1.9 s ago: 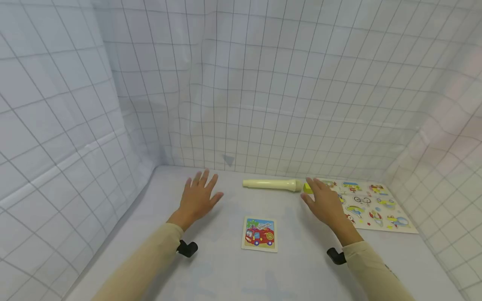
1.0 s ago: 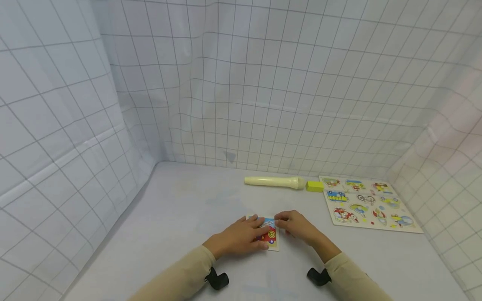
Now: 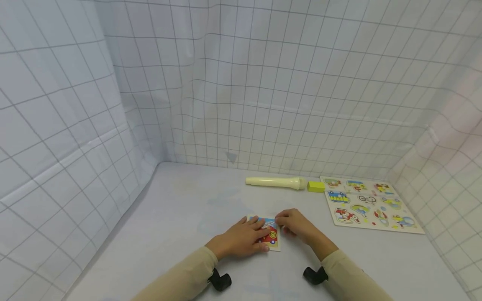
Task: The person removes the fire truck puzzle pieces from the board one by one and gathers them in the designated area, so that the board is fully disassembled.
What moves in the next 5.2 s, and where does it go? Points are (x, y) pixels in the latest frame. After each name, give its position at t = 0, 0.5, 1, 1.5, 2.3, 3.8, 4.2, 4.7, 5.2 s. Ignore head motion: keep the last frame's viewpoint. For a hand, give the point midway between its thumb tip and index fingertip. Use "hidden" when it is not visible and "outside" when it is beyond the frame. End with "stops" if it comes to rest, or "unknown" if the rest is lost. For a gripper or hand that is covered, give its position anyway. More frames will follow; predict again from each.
blue sky corner puzzle piece with red tab: (271, 223) (271, 223) (271, 222) (298, 220) (322, 225) stops
right hand: (267, 221) (267, 218) (266, 219) (292, 215) (317, 222) (266, 221) (266, 226) stops

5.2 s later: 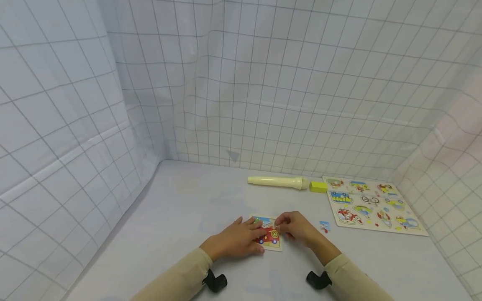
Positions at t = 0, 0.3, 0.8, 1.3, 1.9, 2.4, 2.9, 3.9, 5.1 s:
red puzzle piece with yellow hose reel: (273, 233) (274, 233) (274, 233) (275, 231) (275, 230) (275, 232) (289, 225) (330, 240) (330, 239)
right hand: (268, 226) (268, 225) (268, 225) (270, 224) (269, 224) (269, 226) (284, 221) (324, 236) (265, 234)

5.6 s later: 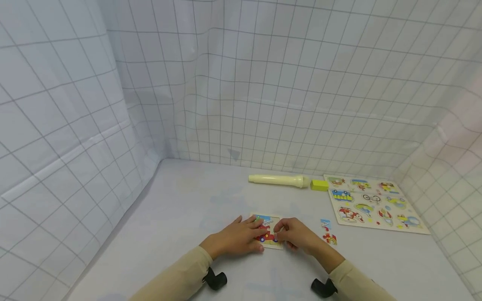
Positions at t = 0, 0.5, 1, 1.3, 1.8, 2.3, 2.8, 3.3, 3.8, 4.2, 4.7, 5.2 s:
corner puzzle piece with rear wheel: (275, 240) (276, 238) (323, 242) (337, 252) (335, 259) stops
blue and green edge puzzle piece: (267, 218) (267, 218) (267, 218) (267, 218) (267, 218) (267, 218) (267, 218) (267, 218) (266, 220) (266, 220) (272, 216) (309, 210)
right hand: (267, 235) (269, 230) (314, 234) (329, 244) (326, 250) (308, 226) (276, 213) (264, 218) (264, 222) (263, 221) (270, 215) (306, 209)

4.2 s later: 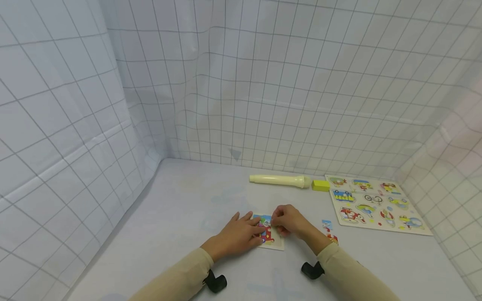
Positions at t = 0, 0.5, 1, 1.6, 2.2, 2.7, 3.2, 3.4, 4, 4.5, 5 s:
blue and green edge puzzle piece: (267, 220) (273, 216) (310, 210) (313, 220) stops
red center puzzle piece with blue window: (267, 231) (267, 231) (267, 231) (267, 231) (267, 231) (267, 231) (266, 230) (266, 230) (266, 229) (280, 222) (317, 226)
right hand: (264, 221) (271, 215) (307, 209) (310, 220) (289, 216) (267, 222) (262, 225) (262, 226) (261, 225) (276, 218) (310, 222)

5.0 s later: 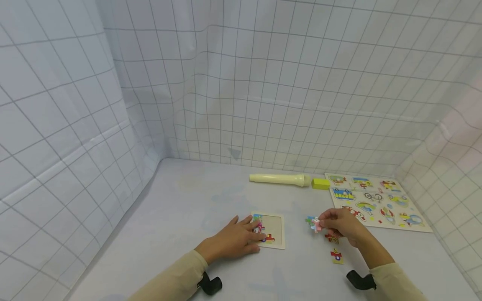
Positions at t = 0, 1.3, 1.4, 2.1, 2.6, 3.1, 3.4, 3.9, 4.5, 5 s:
edge puzzle piece with front wheel: (267, 239) (267, 239) (267, 239) (267, 239) (265, 240) (265, 239) (265, 239) (265, 239) (265, 238) (305, 227)
right hand: (310, 221) (298, 221) (295, 220) (269, 227) (261, 234) (262, 235) (261, 236) (262, 235) (263, 234) (300, 224)

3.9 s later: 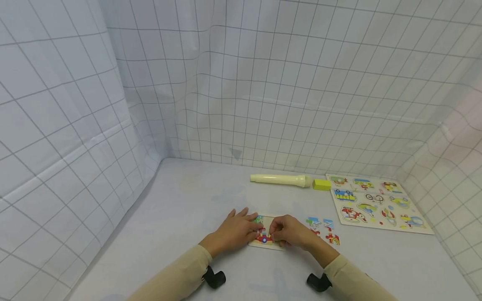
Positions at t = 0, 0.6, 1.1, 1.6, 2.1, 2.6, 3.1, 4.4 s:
edge puzzle piece with front wheel: (265, 239) (266, 238) (305, 227) (318, 247) stops
right hand: (263, 235) (263, 234) (301, 224) (313, 243) (304, 234) (275, 217) (256, 222) (255, 219)

